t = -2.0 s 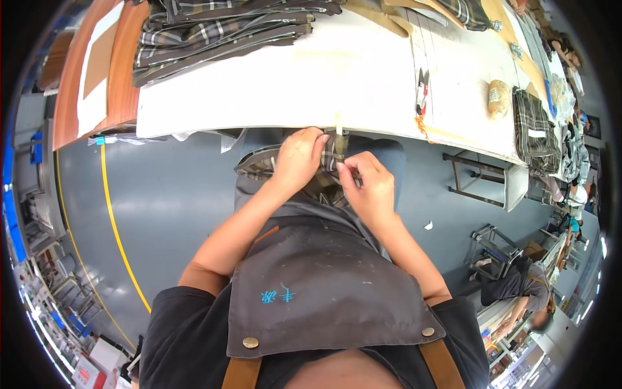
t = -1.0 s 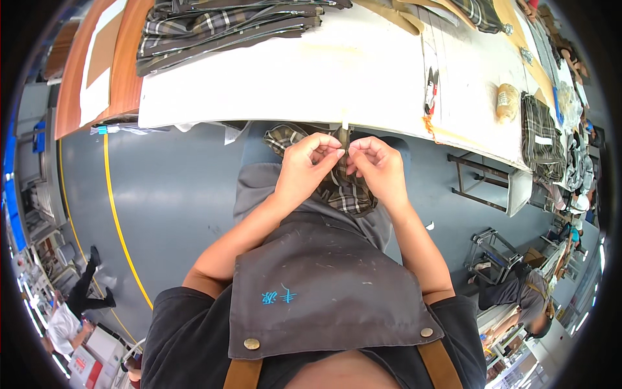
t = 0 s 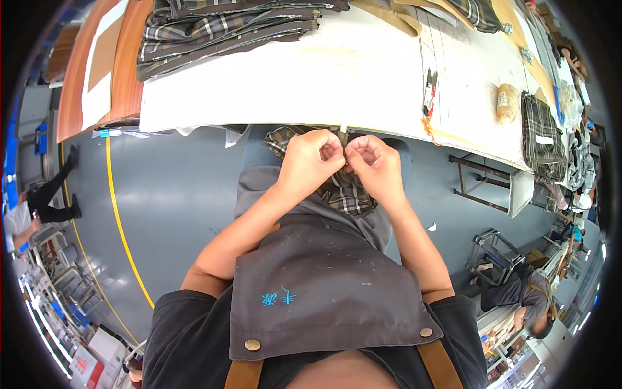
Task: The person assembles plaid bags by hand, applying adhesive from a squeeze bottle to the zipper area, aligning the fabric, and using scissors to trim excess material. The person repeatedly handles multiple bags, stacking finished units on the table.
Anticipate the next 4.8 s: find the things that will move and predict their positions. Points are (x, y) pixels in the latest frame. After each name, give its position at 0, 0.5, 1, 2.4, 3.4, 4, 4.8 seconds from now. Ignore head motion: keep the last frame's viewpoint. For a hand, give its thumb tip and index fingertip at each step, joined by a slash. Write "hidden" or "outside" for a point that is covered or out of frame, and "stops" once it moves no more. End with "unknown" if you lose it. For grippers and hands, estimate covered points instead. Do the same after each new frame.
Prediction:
red-handled thread snips: (430, 92) (430, 92) (430, 92) (432, 89) (361, 169) (363, 166) (441, 87)
left hand: (337, 152)/(336, 150) (337, 145)/(336, 142) (337, 147)/(337, 143) (338, 138)/(339, 137) stops
right hand: (348, 151)/(349, 150) (349, 148)/(348, 148) (350, 142)/(349, 140) (430, 97)/(447, 85) (366, 157)/(351, 182) (368, 152)/(354, 179) (366, 156)/(377, 145)

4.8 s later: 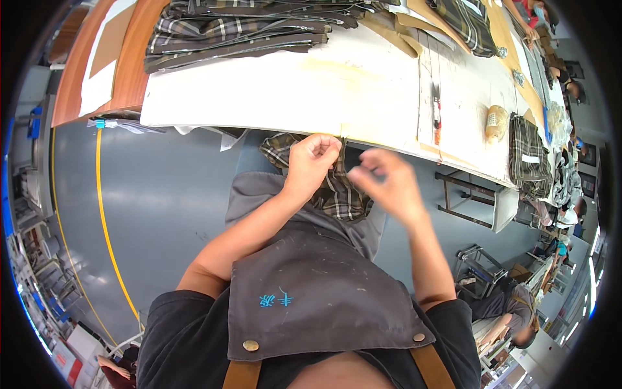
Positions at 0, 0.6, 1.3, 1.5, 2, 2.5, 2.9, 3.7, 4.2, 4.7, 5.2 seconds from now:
plaid fabric bag: (330, 187) (326, 186) (331, 191) (332, 189) (331, 189) (334, 188) (334, 190) (335, 189) (336, 190) (331, 222) (356, 242)
left hand: (337, 146)/(338, 146) (343, 158)/(350, 152) (341, 143)/(348, 151) (341, 146)/(349, 148) (341, 147)/(350, 146) (341, 147)/(352, 144) (342, 147)/(351, 144) (340, 146)/(349, 144) (339, 146)/(347, 144) (310, 216)/(309, 202) (326, 215)/(318, 204)
right hand: (362, 168)/(372, 158) (344, 187)/(351, 192) (341, 180)/(350, 182) (349, 162)/(354, 162) (348, 159)/(355, 155) (350, 155)/(353, 157) (348, 153)/(355, 153) (348, 153)/(350, 152) (347, 151)/(347, 154) (352, 236)/(356, 231) (385, 254)/(393, 255)

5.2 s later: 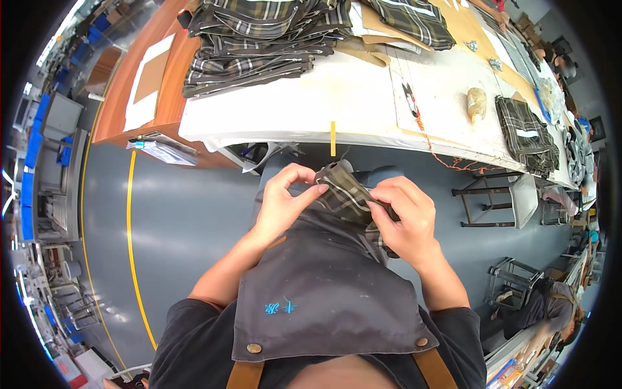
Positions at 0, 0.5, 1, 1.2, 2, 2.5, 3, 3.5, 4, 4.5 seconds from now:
plaid fabric bag: (348, 200) (340, 210) (335, 201) (333, 197) (333, 197) (335, 186) (340, 185) outside outside outside
plaid fabric bag: (527, 134) (527, 134) (527, 134) (527, 134) (527, 134) (527, 134) (527, 134) (527, 134) (526, 134) (550, 129)
left hand: (322, 186)/(315, 178) (311, 211)/(344, 190) (299, 168)/(334, 156) (292, 162)/(326, 151) (294, 164)/(328, 155) (291, 152)/(322, 144) (270, 159)/(261, 136) outside outside (360, 7)/outside
right hand: (374, 203)/(376, 195) (368, 194)/(369, 183) (328, 184)/(321, 159) (329, 184)/(320, 155) (320, 147)/(315, 146) (318, 166)/(317, 126) (337, 111)/(337, 94) outside (499, 106)/(510, 110) (591, 149)/(586, 148)

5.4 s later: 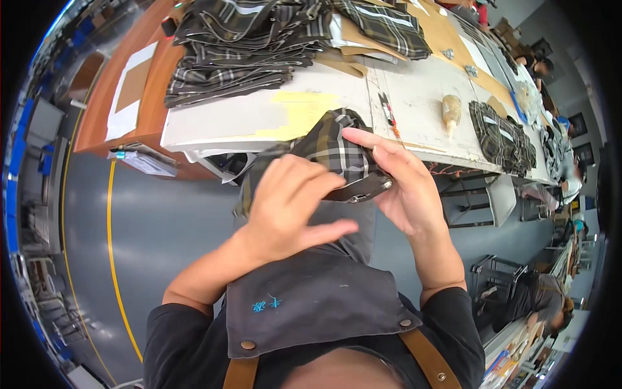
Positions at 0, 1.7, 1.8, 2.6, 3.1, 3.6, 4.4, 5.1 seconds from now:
plaid fabric bag: (330, 156) (326, 195) (327, 192) (306, 175) (306, 179) (304, 186) (295, 167) (297, 172)
left hand: (329, 198)/(328, 178) (306, 179)/(305, 166) (308, 164)/(309, 153) (300, 182)/(299, 173) (312, 201)/(321, 197) (318, 209)/(322, 203) (312, 191)/(316, 184) (306, 186)/(309, 188)
right hand: (378, 151)/(350, 133) (348, 194)/(358, 185) (338, 174)/(350, 170) (323, 185)/(329, 175) (333, 198)/(324, 181) (331, 205)/(324, 192) (325, 188)/(323, 176) (328, 186)/(329, 186)

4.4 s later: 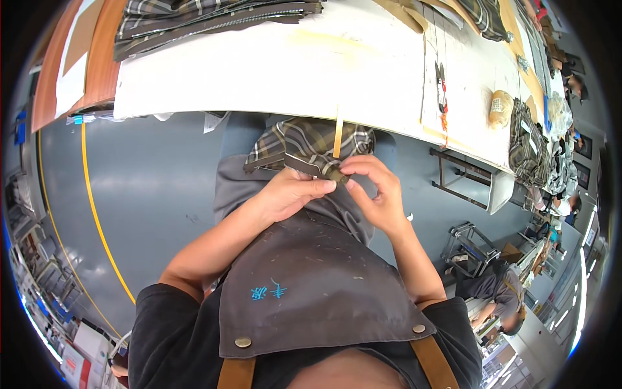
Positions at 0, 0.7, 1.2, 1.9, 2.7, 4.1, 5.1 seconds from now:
plaid fabric bag: (313, 154) (313, 154) (309, 154) (312, 152) (325, 159) (332, 163) (337, 160)
left hand: (331, 186)/(337, 173) (322, 171)/(324, 173) (315, 157)/(322, 163) (316, 145)/(325, 149) (328, 122)/(324, 128) (327, 138)/(329, 139) (328, 142)/(327, 139)
right hand: (348, 182)/(349, 169) (349, 173)/(350, 172) (345, 168)/(345, 171) (343, 154)/(345, 160) (337, 179)/(344, 178) (336, 146)/(340, 140) (347, 133)/(349, 130)

